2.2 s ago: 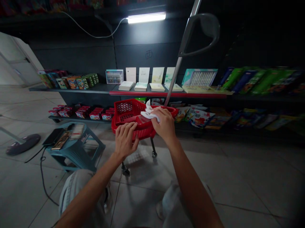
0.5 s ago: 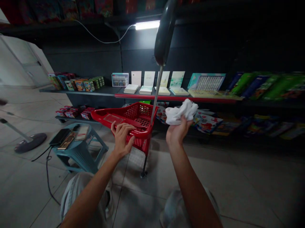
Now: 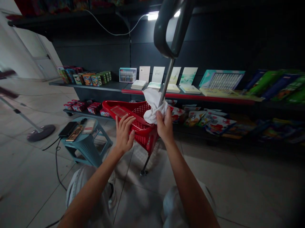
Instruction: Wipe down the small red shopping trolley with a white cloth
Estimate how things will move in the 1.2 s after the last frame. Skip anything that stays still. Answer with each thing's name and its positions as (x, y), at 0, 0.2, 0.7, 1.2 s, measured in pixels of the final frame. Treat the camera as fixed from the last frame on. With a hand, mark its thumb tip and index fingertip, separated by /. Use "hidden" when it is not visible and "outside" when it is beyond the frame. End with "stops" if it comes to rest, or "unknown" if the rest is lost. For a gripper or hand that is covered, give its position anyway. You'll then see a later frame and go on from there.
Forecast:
white cloth: (153, 106) (149, 110) (138, 119) (151, 122)
left hand: (134, 132)/(136, 121) (141, 140)/(144, 127) (137, 133)/(138, 124) (126, 129)/(125, 122)
right hand: (157, 112)/(159, 105) (153, 115)/(153, 111) (144, 124)/(140, 117) (156, 127)/(152, 118)

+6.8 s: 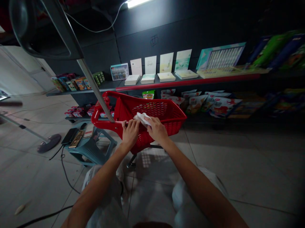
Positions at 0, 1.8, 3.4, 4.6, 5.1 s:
white cloth: (142, 119) (178, 110) (138, 127) (168, 124) (133, 143)
left hand: (137, 128)/(140, 121) (132, 116)/(133, 112) (131, 120)/(132, 117) (133, 127)/(133, 126) (131, 125)/(131, 125)
right hand: (149, 126)/(143, 117) (177, 115)/(181, 110) (139, 133)/(138, 130) (161, 127)/(168, 124) (135, 144)/(137, 140)

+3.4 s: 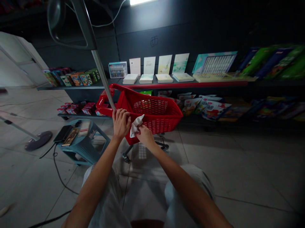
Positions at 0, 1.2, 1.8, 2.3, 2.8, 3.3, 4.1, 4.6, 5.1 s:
white cloth: (136, 125) (166, 124) (130, 142) (177, 121) (170, 126) (163, 130) (148, 135) (141, 138) (181, 121)
left hand: (129, 118)/(130, 115) (132, 125)/(131, 125) (129, 124)/(129, 124) (129, 126)/(129, 125) (129, 125)/(129, 125) (129, 123)/(128, 123) (129, 125)/(129, 124) (127, 127)/(128, 126) (128, 127)/(128, 127)
right hand: (137, 132)/(136, 128) (159, 127)/(165, 123) (132, 143)/(134, 139) (179, 122)/(183, 121) unknown

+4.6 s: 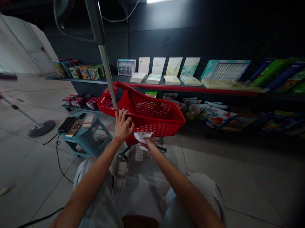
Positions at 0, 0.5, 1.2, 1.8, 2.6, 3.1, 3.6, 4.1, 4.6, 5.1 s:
white cloth: (142, 136) (186, 124) (165, 122) (166, 123) (162, 122) (159, 124) (160, 123) (160, 123) (162, 122) (165, 126)
left hand: (132, 123)/(132, 122) (132, 124)/(132, 123) (133, 125)/(133, 125) (132, 125)/(132, 125) (128, 121)/(128, 121) (148, 130)/(147, 133) (162, 164)/(158, 159) (159, 167)/(158, 163) (169, 144)/(169, 144) (140, 135)/(147, 123)
right hand: (144, 137)/(144, 135) (183, 124)/(192, 123) (171, 125)/(168, 117) (172, 125)/(169, 117) (166, 125)/(166, 118) (163, 127)/(163, 120) (164, 127)/(164, 120) (164, 127)/(164, 121) (165, 126)/(166, 123) (169, 126)/(167, 123)

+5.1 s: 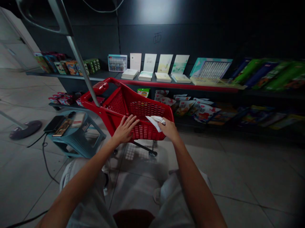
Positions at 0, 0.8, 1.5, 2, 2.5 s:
small red shopping trolley: (131, 117) (130, 116) (130, 113) (134, 115) (141, 116)
white cloth: (155, 122) (150, 128) (138, 133) (136, 135) (144, 135)
left hand: (131, 133)/(138, 120) (120, 128)/(126, 114) (133, 128)/(122, 118) (131, 128)/(122, 115) (130, 127)/(123, 113)
right hand: (159, 123)/(158, 119) (154, 128)/(154, 132) (142, 135)/(142, 137) (140, 138)/(139, 137) (147, 138)/(145, 137)

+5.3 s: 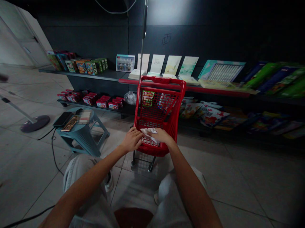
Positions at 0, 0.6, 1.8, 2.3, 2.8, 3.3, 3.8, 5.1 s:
small red shopping trolley: (156, 118) (157, 119) (157, 118) (157, 119) (157, 118) (154, 121) (151, 125) (147, 137)
white cloth: (149, 134) (159, 119) (144, 137) (148, 140) (154, 141) (144, 146) (139, 150) (141, 106)
left hand: (142, 139)/(143, 139) (142, 139)/(143, 139) (140, 137)/(141, 138) (141, 136)/(141, 138) (143, 137)/(141, 139) (138, 123)/(139, 119) (137, 120)/(137, 117) (131, 117)/(129, 105)
right hand: (147, 133)/(150, 134) (159, 120)/(161, 116) (144, 140)/(141, 140) (149, 141)/(149, 142) (151, 145)/(152, 143) (145, 150)/(140, 149) (144, 153)/(140, 153) (143, 110)/(142, 101)

